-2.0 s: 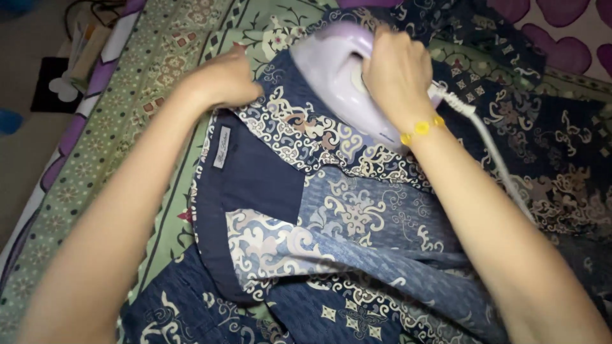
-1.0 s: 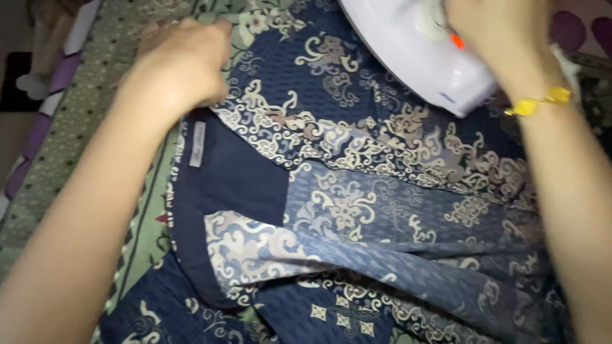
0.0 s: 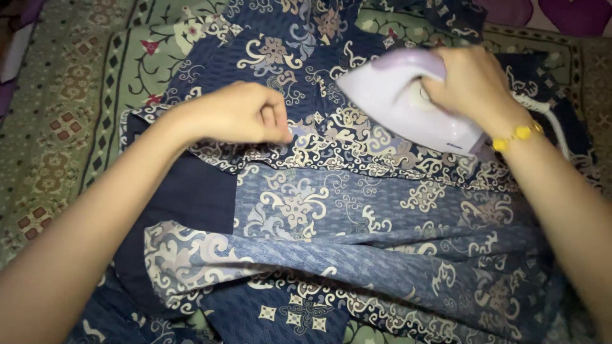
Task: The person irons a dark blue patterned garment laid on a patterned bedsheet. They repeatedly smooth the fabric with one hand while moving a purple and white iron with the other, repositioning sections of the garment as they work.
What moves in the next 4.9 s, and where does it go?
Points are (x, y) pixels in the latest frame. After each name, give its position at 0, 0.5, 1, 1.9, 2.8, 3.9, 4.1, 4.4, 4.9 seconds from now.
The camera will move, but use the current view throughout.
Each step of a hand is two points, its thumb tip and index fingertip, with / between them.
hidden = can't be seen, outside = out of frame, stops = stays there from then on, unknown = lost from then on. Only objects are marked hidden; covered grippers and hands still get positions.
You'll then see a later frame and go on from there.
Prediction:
purple and white iron: (413, 103) (439, 85) (406, 92) (385, 137) (387, 105) (444, 163) (401, 172) (388, 188) (495, 146)
dark blue patterned shirt: (339, 182) (339, 182) (339, 182) (339, 194) (344, 196) (345, 200) (337, 203) (329, 205) (355, 209)
left hand: (290, 142)/(282, 141) (346, 113)/(335, 97) (342, 108)/(314, 73) (281, 189)/(279, 171) (268, 185)/(272, 190) (234, 180)/(243, 178) (229, 188)/(232, 181) (200, 189)/(203, 169) (316, 179)/(318, 169)
right hand: (429, 75)/(432, 73) (453, 58)/(457, 51) (425, 68)/(421, 69) (412, 117)/(416, 104) (409, 75)/(410, 66) (464, 151)/(461, 135) (421, 154)/(422, 139) (417, 166)/(401, 157) (517, 135)/(523, 117)

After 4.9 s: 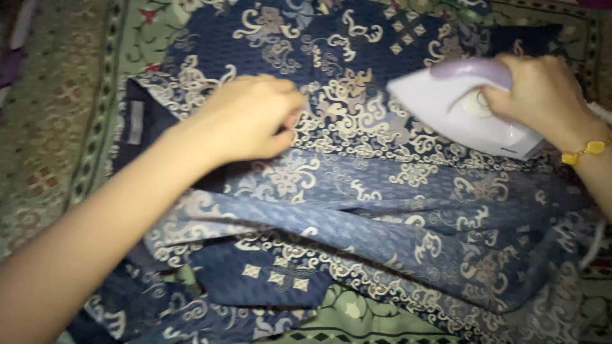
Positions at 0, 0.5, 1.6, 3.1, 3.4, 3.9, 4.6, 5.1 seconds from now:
purple and white iron: (469, 105) (479, 113) (371, 135) (286, 120) (280, 134) (218, 75) (238, 38) (224, 60)
dark blue patterned shirt: (335, 162) (335, 162) (335, 162) (299, 162) (297, 166) (293, 157) (300, 153) (304, 157)
left hand: (288, 132)/(290, 123) (375, 145)/(387, 144) (211, 152)/(223, 144) (154, 61)/(138, 62) (151, 60)/(138, 62) (149, 103)/(114, 76) (119, 87)/(125, 76) (111, 87)/(122, 80)
right hand: (489, 93)/(496, 75) (500, 96)/(503, 84) (392, 121)/(392, 102) (307, 102)/(299, 87) (301, 102)/(302, 100) (245, 46)/(240, 29) outside (244, 28)/(248, 14)

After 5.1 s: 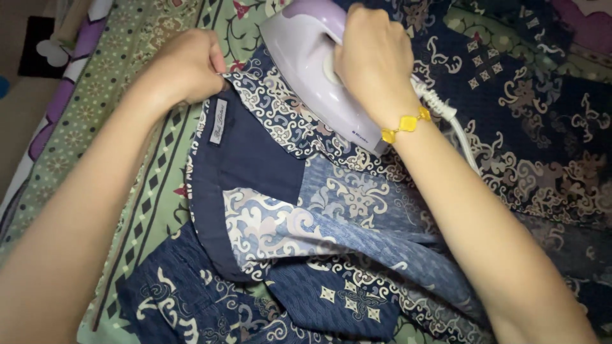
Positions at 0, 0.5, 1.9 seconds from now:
purple and white iron: (323, 75) (384, 122) (455, 125)
left hand: (212, 83)/(222, 77) (208, 83)/(219, 80) (319, 146)/(312, 87)
right hand: (353, 47)/(359, 34) (428, 102)/(429, 90) (473, 104)/(469, 102)

